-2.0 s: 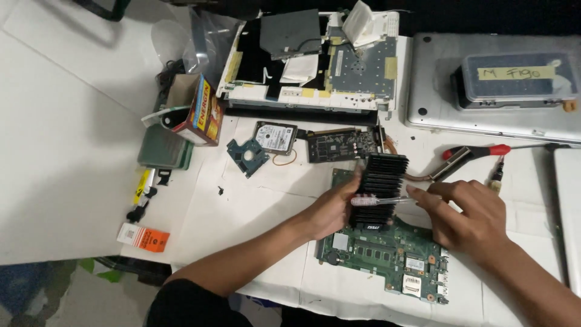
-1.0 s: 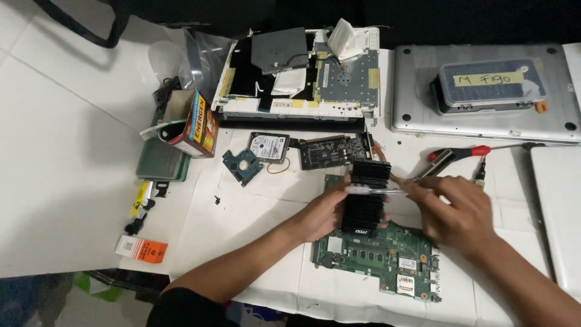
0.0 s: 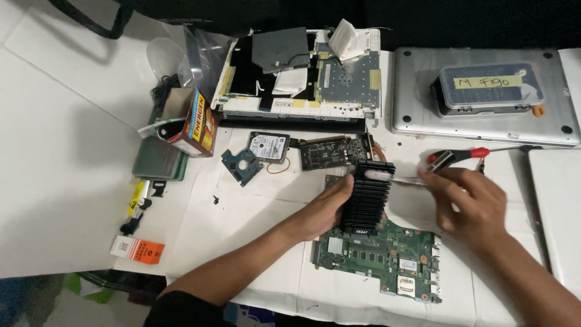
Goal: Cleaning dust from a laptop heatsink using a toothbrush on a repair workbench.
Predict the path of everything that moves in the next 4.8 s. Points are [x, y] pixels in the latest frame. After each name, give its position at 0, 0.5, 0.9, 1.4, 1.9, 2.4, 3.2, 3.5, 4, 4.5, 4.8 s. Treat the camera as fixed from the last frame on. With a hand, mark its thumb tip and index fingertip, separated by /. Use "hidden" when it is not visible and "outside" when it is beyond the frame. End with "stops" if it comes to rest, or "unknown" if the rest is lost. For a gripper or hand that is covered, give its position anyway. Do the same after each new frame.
black finned MSI heatsink: [368, 198] [359, 193] [364, 199] [344, 203] [345, 188] [347, 190] [351, 193] [351, 192] [351, 186] [352, 182] [356, 188]
clear toothbrush with pink head: [406, 179] [445, 168] [421, 193] [395, 186] [367, 226] [373, 216] [378, 208] [375, 222] [390, 200] [387, 198] [382, 204]
left hand: [350, 178]/[382, 180] [362, 202]/[369, 174] [372, 224]/[374, 178] [331, 168]/[358, 206] [332, 163]/[341, 161] [330, 165]/[340, 159] [336, 173]/[353, 163] [338, 169]/[359, 169] [336, 164]/[373, 181] [325, 160]/[371, 164] [339, 163]/[378, 172]
right hand: [434, 178]/[427, 174] [472, 177]/[460, 167] [433, 201]/[430, 193] [422, 201]/[410, 184] [399, 232]/[386, 212] [406, 220]/[387, 210] [408, 219]/[391, 208] [406, 220]/[392, 211] [416, 203]/[403, 197] [421, 197]/[402, 192] [416, 198]/[401, 197]

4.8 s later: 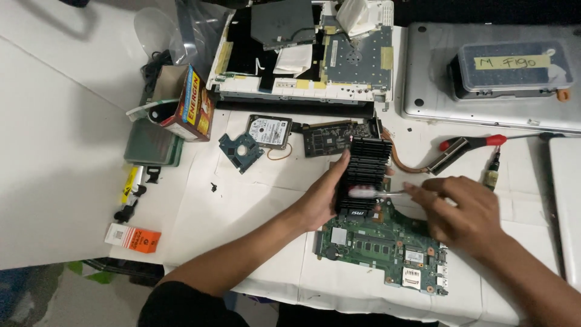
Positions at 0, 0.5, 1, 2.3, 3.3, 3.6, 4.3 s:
black finned MSI heatsink: [364, 177] [356, 174] [362, 182] [357, 174] [356, 177] [350, 176] [349, 179]
clear toothbrush with pink head: [390, 193] [408, 169] [404, 170] [380, 207] [393, 189] [389, 186] [377, 217]
left hand: [347, 151]/[388, 160] [339, 147]/[381, 164] [348, 152]/[385, 169] [337, 146]/[381, 163] [345, 154]/[371, 161] [339, 152]/[365, 162] [336, 154]/[366, 173]
right hand: [426, 188]/[412, 187] [435, 183]/[422, 178] [437, 184]/[419, 175] [416, 203]/[406, 189] [432, 191]/[415, 183] [426, 198]/[407, 187] [405, 214]/[400, 201]

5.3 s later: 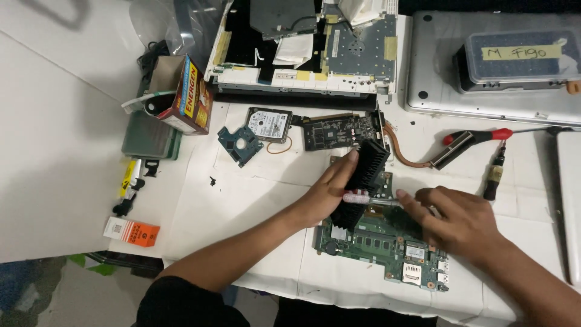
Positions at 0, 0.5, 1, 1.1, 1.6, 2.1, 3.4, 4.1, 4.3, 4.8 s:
black finned MSI heatsink: [361, 182] [377, 180] [377, 180] [378, 180] [372, 174] [378, 185] [373, 173] [362, 168] [363, 171] [360, 167]
clear toothbrush with pink head: [384, 202] [398, 182] [401, 181] [423, 164] [420, 168] [417, 167] [434, 161] [433, 160] [415, 160] [368, 211]
left hand: [353, 153]/[375, 151] [380, 194]/[382, 155] [382, 195]/[385, 160] [383, 195]/[387, 161] [381, 190]/[386, 157] [385, 199]/[392, 171] [380, 185]/[383, 152] [347, 145]/[380, 143] [346, 144]/[377, 126] [339, 143]/[379, 158]
right hand: [412, 204]/[411, 184] [439, 175]/[427, 173] [443, 178]/[428, 170] [456, 174]/[435, 164] [456, 175]/[431, 166] [457, 171]/[434, 164] [458, 161]/[454, 171] [457, 168]/[451, 159] [437, 177]/[432, 168] [407, 210]/[394, 194]

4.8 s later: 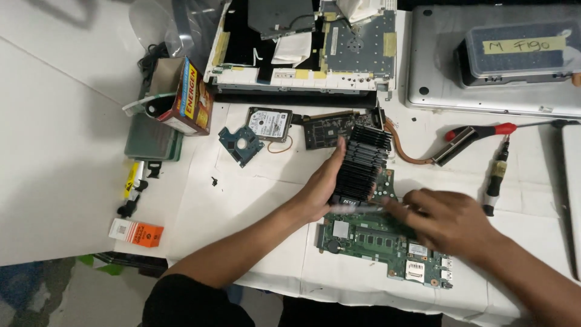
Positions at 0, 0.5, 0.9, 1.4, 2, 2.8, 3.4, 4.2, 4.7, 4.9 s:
black finned MSI heatsink: [361, 166] [362, 169] [358, 170] [355, 159] [357, 169] [359, 173] [361, 173] [353, 166] [359, 153] [354, 149]
clear toothbrush with pink head: [371, 210] [399, 169] [384, 195] [429, 152] [403, 177] [386, 191] [390, 189] [384, 201] [379, 193] [395, 182]
left hand: [340, 142]/[380, 157] [340, 143]/[364, 145] [338, 140]/[381, 163] [341, 139]/[379, 150] [343, 148]/[369, 140] [346, 148]/[371, 137] [348, 151]/[355, 137] [340, 144]/[348, 131] [337, 142]/[342, 137] [331, 138]/[338, 135]
right hand: [410, 209]/[396, 193] [431, 193]/[414, 178] [424, 198]/[408, 183] [448, 166]/[443, 153] [427, 182]/[418, 174] [428, 188]/[411, 177] [414, 206]/[409, 180] [426, 199]/[403, 188] [408, 195]/[401, 185] [420, 187]/[410, 181]

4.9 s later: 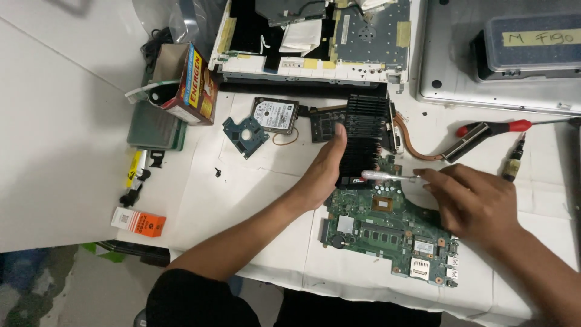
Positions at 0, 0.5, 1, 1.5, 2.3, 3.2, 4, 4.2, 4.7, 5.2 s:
black finned MSI heatsink: [362, 143] [369, 150] [364, 145] [361, 143] [364, 144] [372, 162] [376, 169] [379, 171] [376, 168] [369, 160]
clear toothbrush with pink head: [402, 178] [389, 185] [405, 183] [426, 172] [424, 179] [406, 173] [415, 168] [427, 156] [398, 182] [397, 196]
left hand: [340, 130]/[345, 127] [342, 133]/[372, 133] [349, 134]/[373, 140] [342, 130]/[380, 131] [343, 132]/[381, 135] [356, 140]/[393, 165] [358, 142]/[387, 147] [362, 146]/[392, 158] [359, 143]/[397, 169] [349, 135]/[391, 166]
right hand: [428, 183]/[418, 177] [428, 186]/[414, 178] [441, 180]/[428, 176] [455, 171]/[440, 168] [456, 173]/[444, 171] [443, 173]/[434, 161] [435, 186]/[426, 171] [455, 169]/[439, 160] [444, 182]/[428, 168] [444, 189]/[425, 180]

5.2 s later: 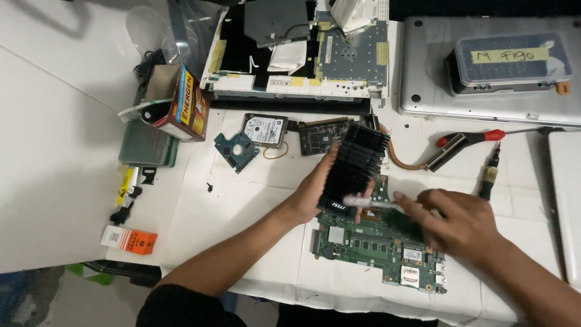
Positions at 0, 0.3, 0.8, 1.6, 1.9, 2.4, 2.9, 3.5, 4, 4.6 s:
clear toothbrush with pink head: [384, 204] [383, 206] [430, 168] [405, 168] [410, 166] [382, 198] [390, 190] [375, 205] [430, 164] [402, 176]
left hand: [335, 148]/[375, 176] [335, 149]/[378, 174] [364, 183]/[373, 150] [340, 152]/[370, 146] [340, 154]/[365, 149] [346, 156]/[362, 145] [346, 158]/[373, 150] [340, 158]/[359, 141] [346, 154]/[372, 157] [350, 158]/[372, 159]
right hand: [429, 197]/[409, 189] [420, 198]/[408, 187] [452, 177]/[441, 165] [434, 196]/[415, 177] [437, 190]/[417, 172] [411, 208]/[402, 179] [415, 209]/[402, 189] [409, 203]/[391, 195] [453, 174]/[442, 163] [434, 164]/[427, 164]

